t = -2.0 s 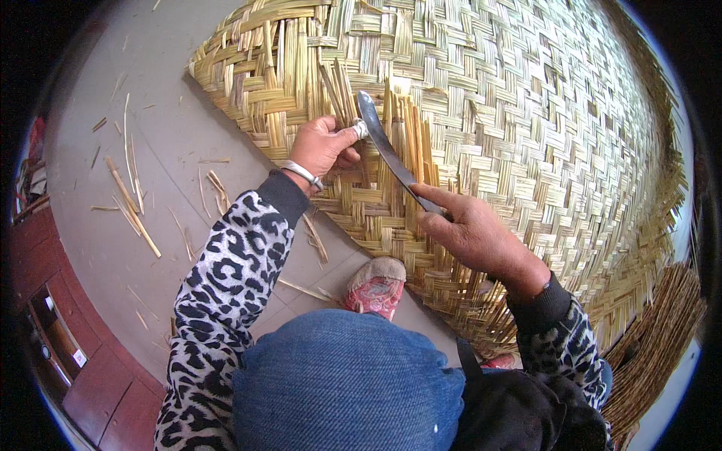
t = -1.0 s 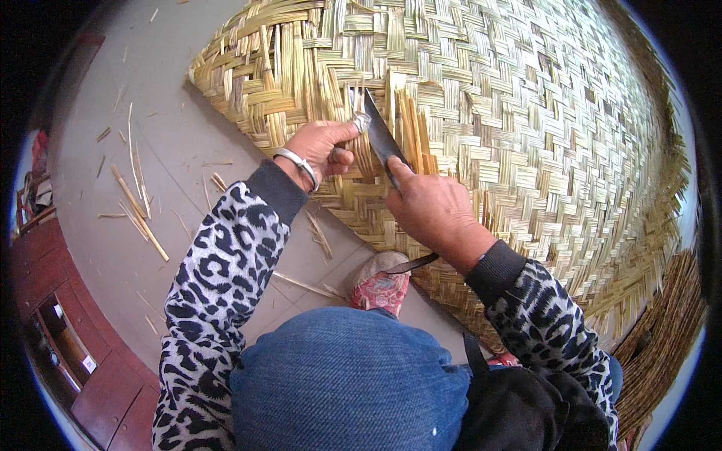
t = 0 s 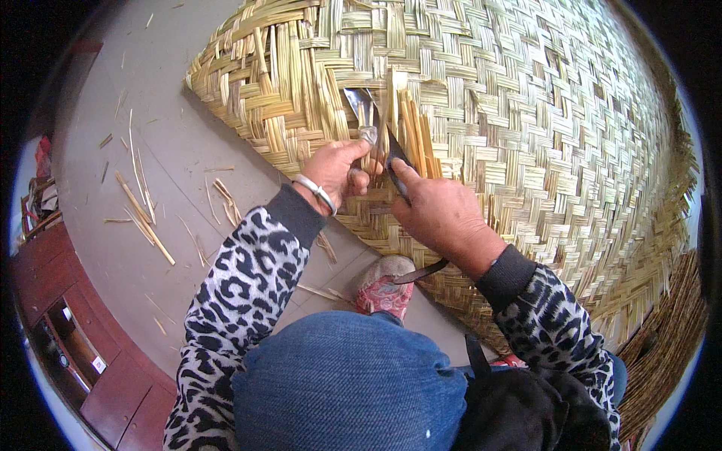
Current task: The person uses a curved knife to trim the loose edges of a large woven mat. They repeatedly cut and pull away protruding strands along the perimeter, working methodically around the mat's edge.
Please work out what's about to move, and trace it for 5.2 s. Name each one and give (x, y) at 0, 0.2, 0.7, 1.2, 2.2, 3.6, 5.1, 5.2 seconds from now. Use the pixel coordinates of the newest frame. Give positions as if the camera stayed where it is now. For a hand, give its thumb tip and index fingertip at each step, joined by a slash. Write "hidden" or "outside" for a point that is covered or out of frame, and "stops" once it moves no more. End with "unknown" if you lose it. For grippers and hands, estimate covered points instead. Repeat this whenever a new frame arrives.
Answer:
curved metal knife: (395, 152) (392, 149) (393, 149) (395, 149) (399, 152) (423, 157) (377, 197) (389, 189)
left hand: (363, 137)/(372, 152) (357, 130)/(367, 142) (364, 110)/(364, 121) (368, 125)/(371, 138) (358, 129)/(343, 128) (375, 59)/(375, 57) (374, 126)/(361, 133) (367, 127)/(364, 132)
right hand: (402, 201)/(401, 165) (403, 201)/(402, 164) (407, 200)/(402, 163) (413, 197)/(412, 173) (427, 204)/(422, 176) (486, 211)/(468, 174) (429, 271)/(414, 233) (430, 252)/(418, 218)

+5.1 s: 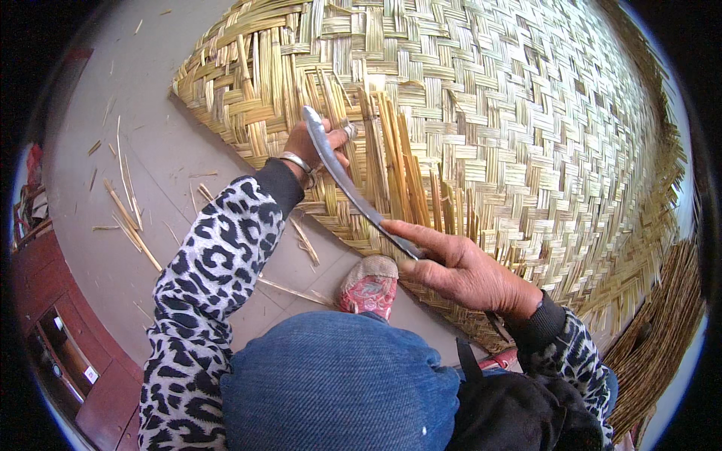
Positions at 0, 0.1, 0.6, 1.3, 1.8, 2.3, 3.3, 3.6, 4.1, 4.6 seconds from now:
curved metal knife: (354, 196) (366, 189) (379, 171) (377, 164) (375, 153) (388, 172) (401, 156) (401, 148) (398, 145) (403, 150)
left hand: (353, 128)/(341, 136) (347, 130)/(343, 135) (336, 130)/(340, 134) (340, 121)/(340, 131) (353, 132)/(350, 142) (343, 141)/(318, 147) (356, 85)/(348, 82) (354, 89)/(347, 83) (349, 96)/(341, 93) (351, 93)/(349, 86)
right hand: (407, 267)/(392, 231) (407, 248)/(396, 217) (413, 225)/(410, 196) (400, 214)/(405, 198) (395, 198)/(395, 177) (421, 229)/(415, 193) (457, 202)/(441, 171) (446, 193)/(436, 165) (440, 190)/(429, 160) (446, 192)/(436, 164)

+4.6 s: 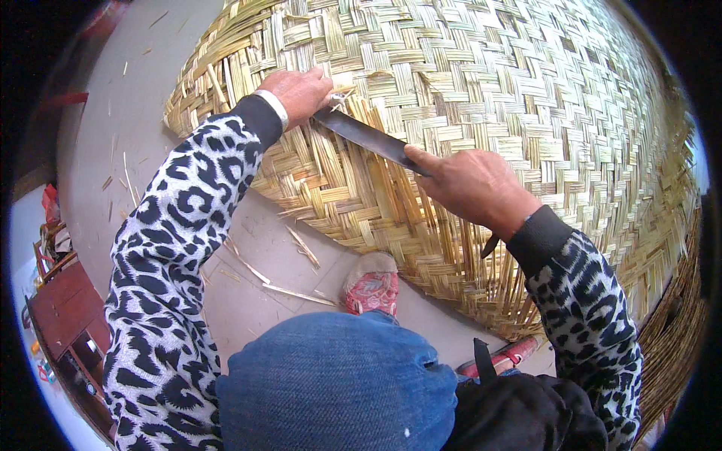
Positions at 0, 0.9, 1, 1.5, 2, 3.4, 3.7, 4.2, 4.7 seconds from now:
curved metal knife: (379, 142) (469, 58) (480, 76) (350, 220) (380, 189) (375, 160) (423, 203) (421, 203) (388, 222)
left hand: (323, 95)/(321, 89) (332, 201)/(336, 183) (322, 150)/(319, 133) (354, 156)/(349, 161) (343, 162)/(344, 168) (349, 166)/(332, 168) (351, 159)/(333, 163) (376, 143)/(379, 145) (364, 156)/(368, 165)
right hand: (430, 178)/(417, 151) (482, 109)/(479, 86) (510, 128)/(498, 109) (408, 296)/(388, 249) (420, 241)/(412, 213) (400, 202)/(390, 172) (471, 269)/(461, 233) (482, 282)/(455, 233) (438, 277)/(417, 244)

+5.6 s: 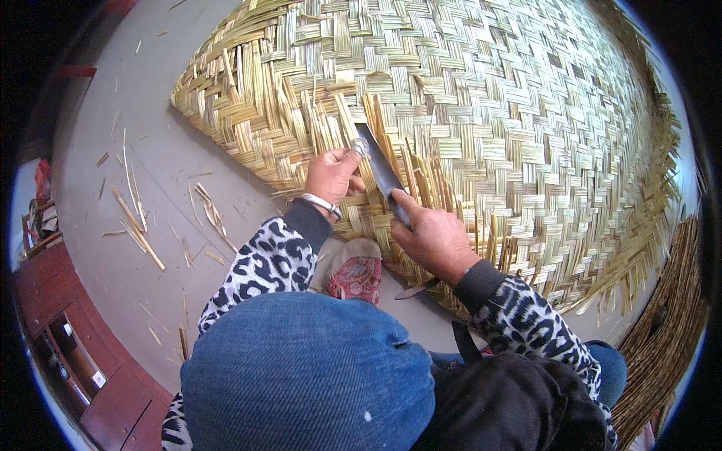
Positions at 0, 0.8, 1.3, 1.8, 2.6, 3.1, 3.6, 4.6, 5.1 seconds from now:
curved metal knife: (384, 173) (424, 213) (402, 183) (384, 169) (440, 210) (417, 157) (412, 156) (421, 151) (414, 182)
left hand: (358, 149)/(362, 161) (364, 164)/(350, 169) (353, 161)/(343, 164) (357, 159)/(349, 160) (351, 114)/(358, 99) (343, 102)/(354, 101) (357, 106)/(350, 105) (390, 270)/(402, 258) (375, 146)/(373, 146)
right hand: (399, 225)/(400, 196) (461, 281)/(456, 241) (437, 238)/(430, 206) (401, 216)/(398, 185) (500, 274)/(483, 236) (475, 197)/(460, 171) (460, 194)/(450, 167) (456, 190)/(450, 160) (466, 259)/(449, 217)

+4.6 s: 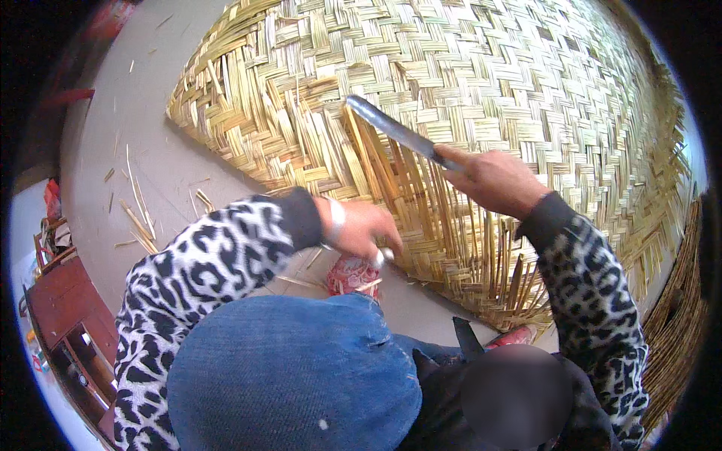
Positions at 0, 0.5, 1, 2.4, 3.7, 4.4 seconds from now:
curved metal knife: (406, 136) (390, 166) (355, 244) (390, 175) (389, 168) (393, 173)
left hand: (384, 261)/(398, 248) (363, 137)/(362, 138) (375, 169)/(374, 156) (358, 148)/(363, 157) (365, 164)/(358, 172) (365, 159)/(351, 165)
right hand: (446, 173)/(439, 143) (449, 243)/(433, 201) (417, 314)/(393, 271) (413, 223)/(411, 190) (419, 213)/(408, 179) (428, 222)/(417, 189)

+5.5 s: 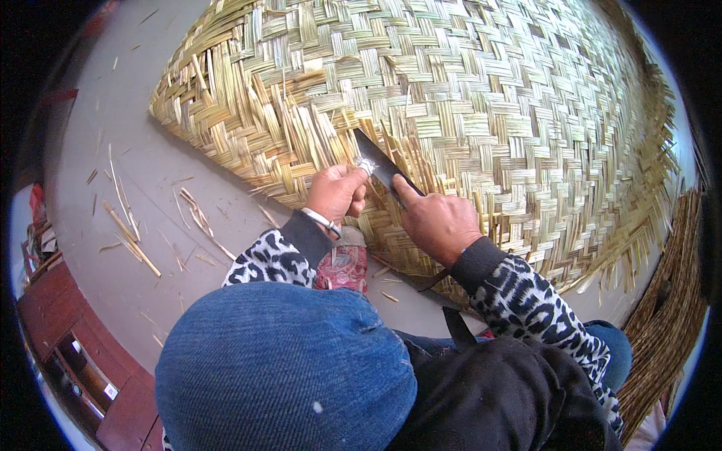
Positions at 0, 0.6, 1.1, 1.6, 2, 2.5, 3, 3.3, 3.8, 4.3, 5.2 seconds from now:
curved metal knife: (384, 167) (386, 171) (384, 168) (386, 166) (384, 167) (386, 162) (388, 170) (408, 190) (425, 194) (436, 189) (412, 206)
left hand: (364, 170)/(362, 180) (364, 160)/(364, 166) (357, 156)/(364, 160) (374, 177)/(381, 191) (364, 152)/(368, 165) (357, 143)/(363, 157) (360, 161)/(348, 165) (348, 146)/(347, 154) (363, 166)/(351, 166) (384, 150)/(383, 150) (368, 175)/(371, 179)
right hand: (413, 212)/(404, 179) (413, 213)/(404, 179) (411, 215)/(402, 178) (415, 213)/(404, 180) (413, 211)/(403, 180) (420, 203)/(407, 175) (422, 213)/(410, 179) (455, 256)/(444, 214) (473, 252)/(460, 213) (489, 280)/(469, 229) (458, 267)/(443, 232)

